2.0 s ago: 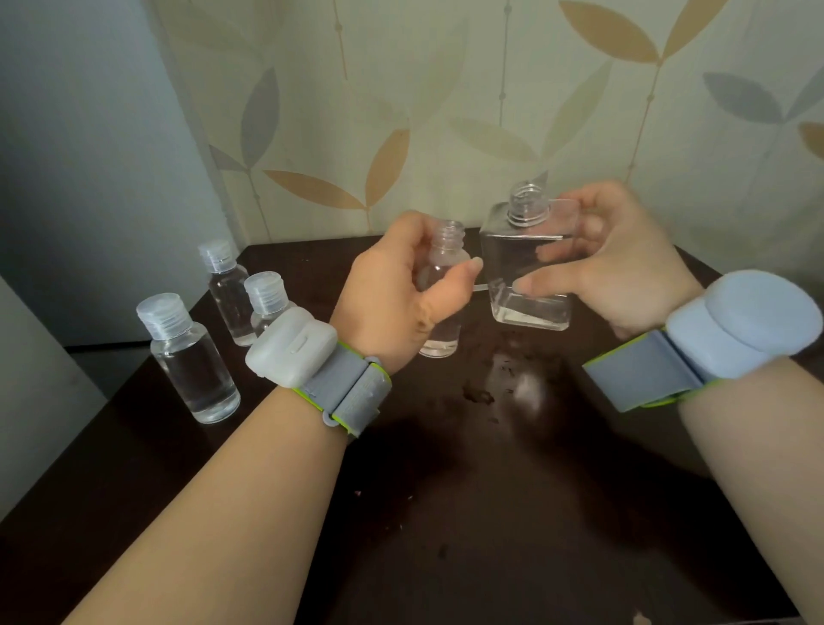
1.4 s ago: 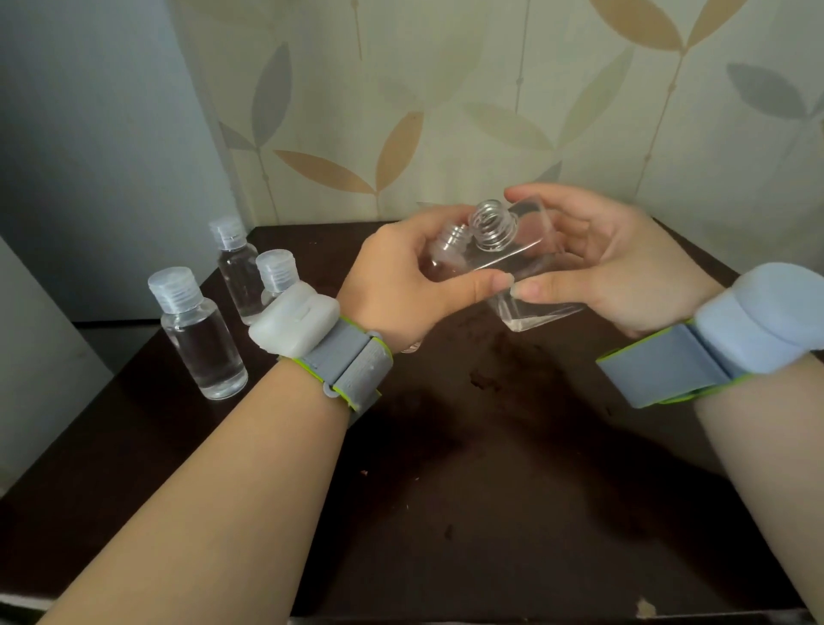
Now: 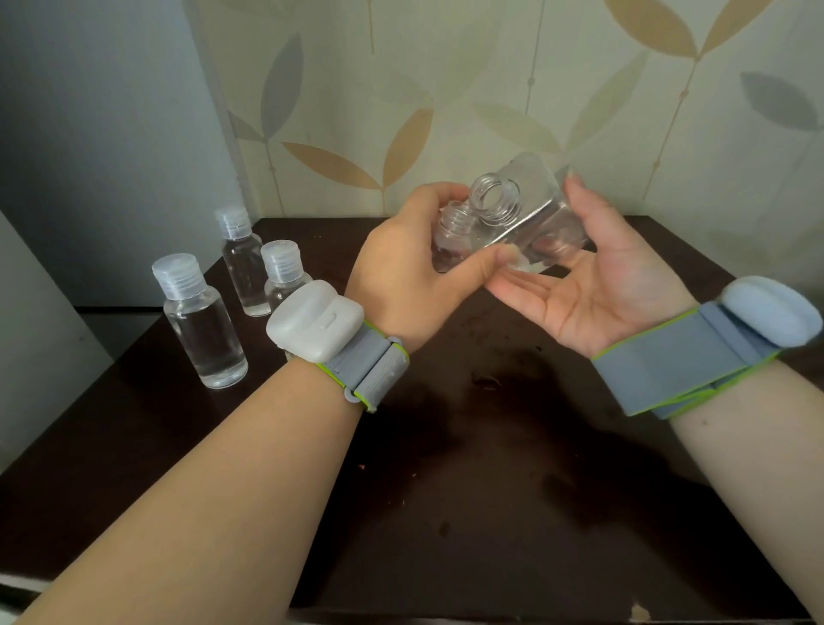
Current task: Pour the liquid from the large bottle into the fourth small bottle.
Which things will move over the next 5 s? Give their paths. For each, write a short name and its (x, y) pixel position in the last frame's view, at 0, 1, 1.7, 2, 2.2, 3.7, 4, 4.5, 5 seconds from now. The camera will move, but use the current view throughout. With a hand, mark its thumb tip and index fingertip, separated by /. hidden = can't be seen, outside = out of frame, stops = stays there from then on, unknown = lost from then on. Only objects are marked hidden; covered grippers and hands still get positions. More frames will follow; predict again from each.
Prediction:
large clear rectangular bottle: (528, 216) (573, 196) (589, 181) (591, 179) (593, 176) stops
small clear round bottle: (447, 251) (452, 293) (457, 309) (459, 312) (460, 314) stops
left hand: (515, 246)/(474, 189) (525, 275)/(468, 257) (521, 279)/(475, 263) (520, 285)/(477, 265) (521, 284)/(478, 265) (523, 285)/(480, 265) stops
right hand: (555, 181)/(502, 221) (546, 191)/(577, 175) (560, 193)/(606, 160) (557, 193)/(613, 159) (555, 195)/(612, 156) (550, 202)/(609, 147) (556, 197)/(612, 147) (552, 200)/(611, 150) (557, 196)/(612, 148)

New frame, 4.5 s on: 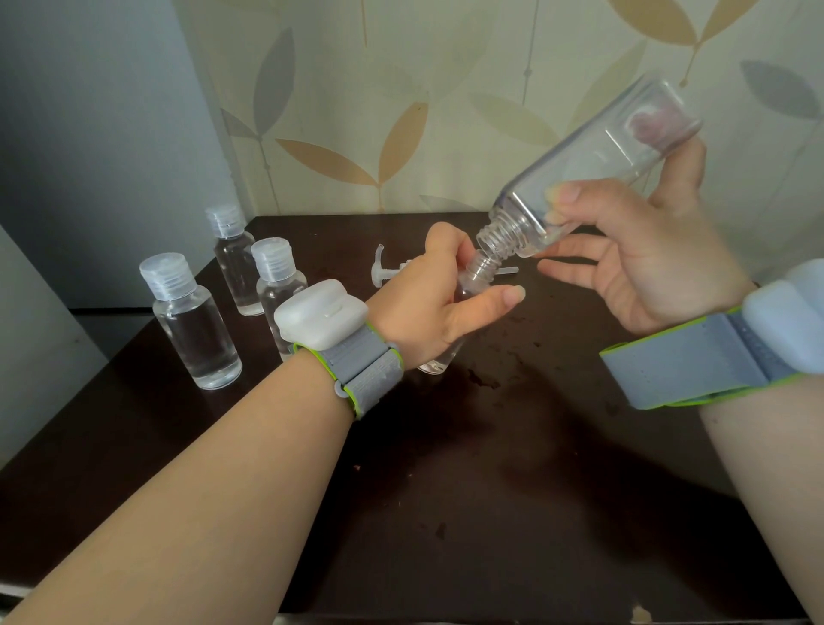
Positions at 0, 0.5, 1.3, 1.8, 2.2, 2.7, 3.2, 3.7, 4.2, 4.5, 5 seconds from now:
large clear rectangular bottle: (592, 165) (593, 164) (595, 158) (598, 155) (600, 153) (603, 148) (595, 139) stops
left hand: (522, 282)/(475, 261) (521, 286)/(475, 266) (525, 287)/(479, 267) (525, 290)/(482, 270) (526, 294)/(482, 273) (525, 292)/(481, 273) (522, 295)/(479, 272) (523, 295)/(482, 269) (525, 294)/(482, 267) (538, 320)/(484, 272) (532, 341)/(481, 273)
right hand: (547, 192)/(608, 140) (553, 188)/(609, 138) (545, 195)/(612, 137) (552, 199)/(613, 138) (554, 197)/(616, 132) (544, 185)/(627, 121) (528, 186)/(628, 101) (522, 183)/(623, 100) (520, 183)/(621, 106) stops

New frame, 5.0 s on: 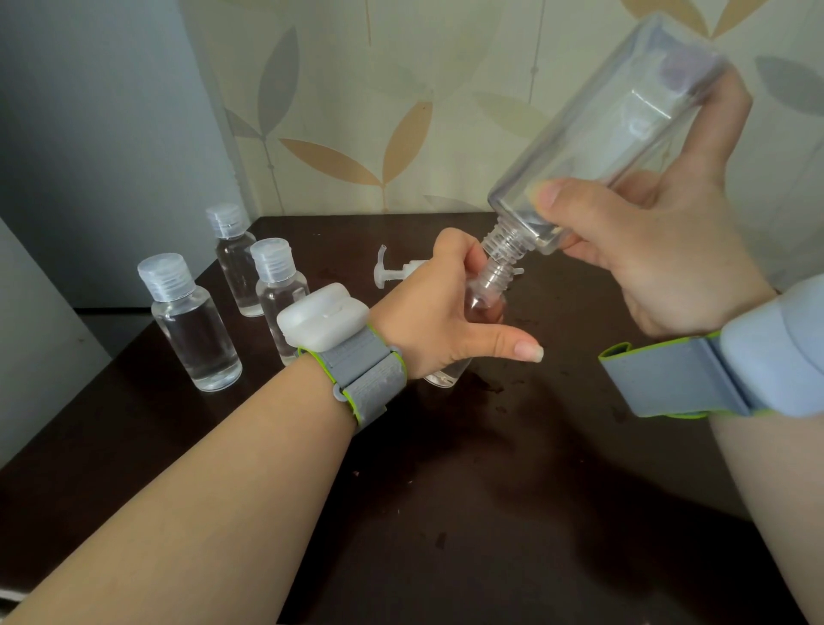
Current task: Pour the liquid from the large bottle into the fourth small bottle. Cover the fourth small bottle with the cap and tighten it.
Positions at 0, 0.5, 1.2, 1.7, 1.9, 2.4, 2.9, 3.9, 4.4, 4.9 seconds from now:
large clear rectangular bottle: (604, 135) (609, 150) (540, 208) (516, 232) (520, 233) (558, 240) (551, 256) (552, 229) stops
small clear round bottle: (470, 322) (464, 310) (448, 269) (427, 259) (429, 259) (415, 247) (418, 252) (416, 251) (427, 248) (473, 283)
left hand: (537, 345)/(485, 275) (526, 308)/(480, 266) (525, 261)/(490, 209) (499, 225)/(472, 193) (501, 226)/(477, 192) (488, 187)/(433, 153) (472, 177)/(437, 160) (468, 177)/(436, 163) (462, 166)/(450, 150) (524, 211)/(502, 199)
right hand: (529, 182)/(633, 104) (556, 174)/(643, 113) (570, 164)/(516, 207) (548, 174)/(569, 145) (514, 273)/(512, 184) (534, 244)/(574, 222) (528, 265)/(561, 227) (560, 209)/(590, 170) (466, 288)/(477, 215) (444, 326)/(449, 236)

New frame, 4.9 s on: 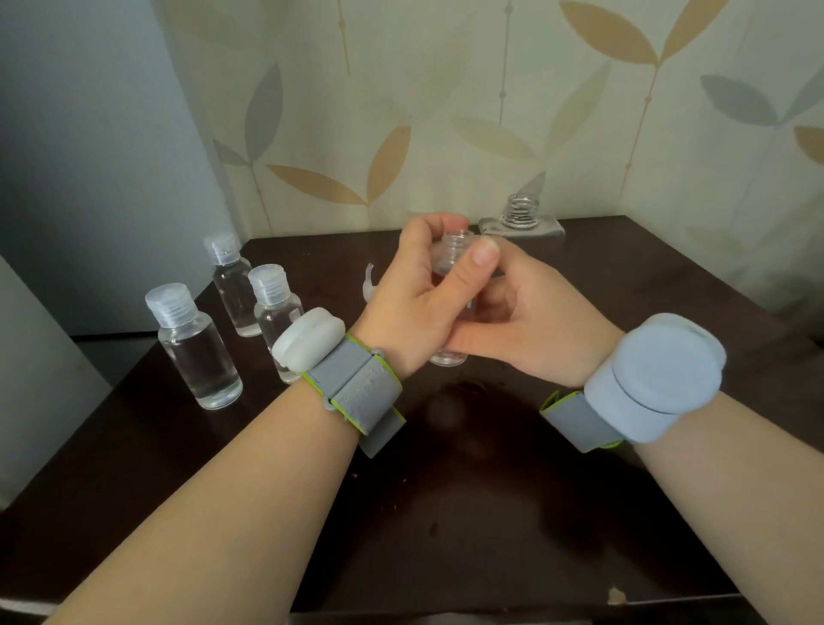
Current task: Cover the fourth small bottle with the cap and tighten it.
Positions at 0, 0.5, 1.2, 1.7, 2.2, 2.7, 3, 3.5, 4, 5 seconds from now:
small clear round bottle: (452, 296) (474, 287) (465, 307) (464, 309) (464, 314) (463, 319) (460, 320) (479, 308) (476, 303) (484, 303)
small translucent bottle cap: hidden hidden (295, 436) (348, 365) (405, 287) (447, 250) (452, 254) (477, 222) (488, 213) (498, 214)
left hand: (492, 233)/(473, 221) (543, 281)/(478, 218) (361, 328)/(387, 296) (316, 401)/(320, 373) (427, 303)/(419, 260) (461, 240)/(442, 221) (483, 235)/(470, 240) (491, 196)/(451, 181) (509, 176)/(488, 213) (506, 199)/(507, 195)
right hand: (427, 337)/(429, 254) (445, 316)/(439, 245) (434, 331)/(434, 270) (434, 335)/(436, 273) (436, 344)/(425, 278) (429, 345)/(429, 286) (425, 347)/(413, 274) (449, 331)/(478, 322) (441, 316)/(450, 301) (444, 304)/(452, 292)

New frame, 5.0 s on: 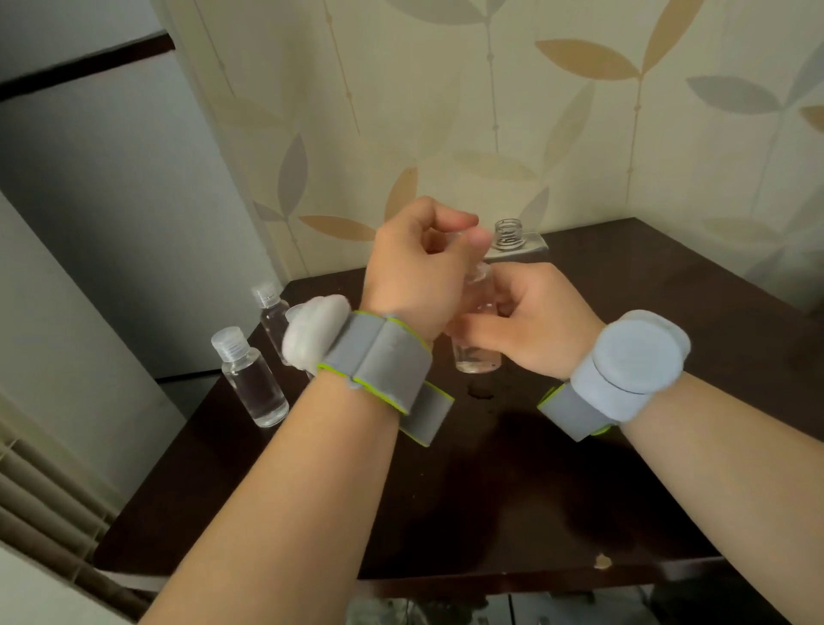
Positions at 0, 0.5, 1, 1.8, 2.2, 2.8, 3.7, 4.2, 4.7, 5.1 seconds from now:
small clear round bottle: (475, 318) (482, 322) (480, 318) (470, 333) (466, 345) (389, 340) (276, 404) (294, 398) stops
small translucent bottle cap: (463, 249) (454, 256) (458, 253) hidden hidden (381, 278) (275, 349) (293, 349) (293, 347) (287, 351)
left hand: (482, 231)/(476, 230) (509, 223)/(463, 246) (474, 222)/(449, 240) (468, 234)/(432, 272) (470, 238)/(420, 281) (443, 297)/(399, 303) (322, 363)/(272, 368) (337, 369)/(288, 340) (337, 356)/(271, 311) (439, 235)/(418, 214)
right hand: (438, 323)/(449, 312) (442, 335)/(473, 319) (444, 333)/(473, 317) (432, 350)/(454, 313) (427, 361)/(449, 332) (416, 354)/(409, 315) (543, 263)/(550, 279) (544, 269)/(549, 282) (539, 257)/(554, 263) (506, 259)/(565, 207)

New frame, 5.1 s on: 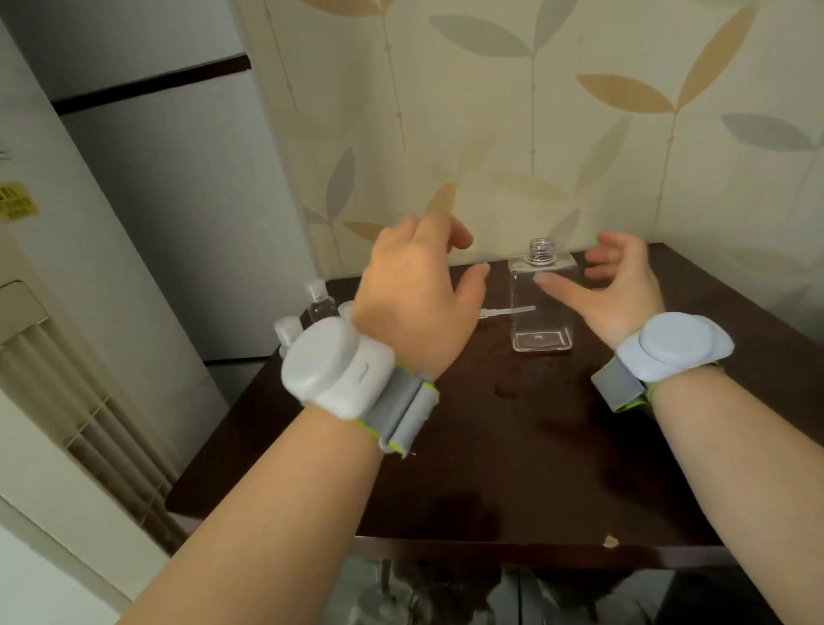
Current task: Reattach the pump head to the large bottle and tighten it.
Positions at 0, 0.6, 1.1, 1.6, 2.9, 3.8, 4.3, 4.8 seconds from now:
large clear rectangular bottle: (542, 300) (540, 300) (540, 300) (536, 301) (544, 282) (529, 288) (520, 289) (522, 299)
white pump head with tube: (489, 313) (489, 313) (452, 312) (458, 316) (416, 174) (485, 157) (521, 196) (518, 227)
left hand: (483, 250)/(465, 231) (446, 298)/(450, 278) (469, 329)/(422, 287) (466, 330)/(440, 300) (404, 175)/(399, 175) (471, 157)/(467, 157) (514, 202)/(506, 197) (534, 225)/(499, 228)
right hand: (535, 274)/(593, 231) (510, 315)/(558, 253) (507, 320)/(551, 261) (506, 319)/(549, 262) (525, 288)/(559, 253) (514, 298)/(542, 257) (503, 298)/(535, 256) (498, 308)/(531, 267)

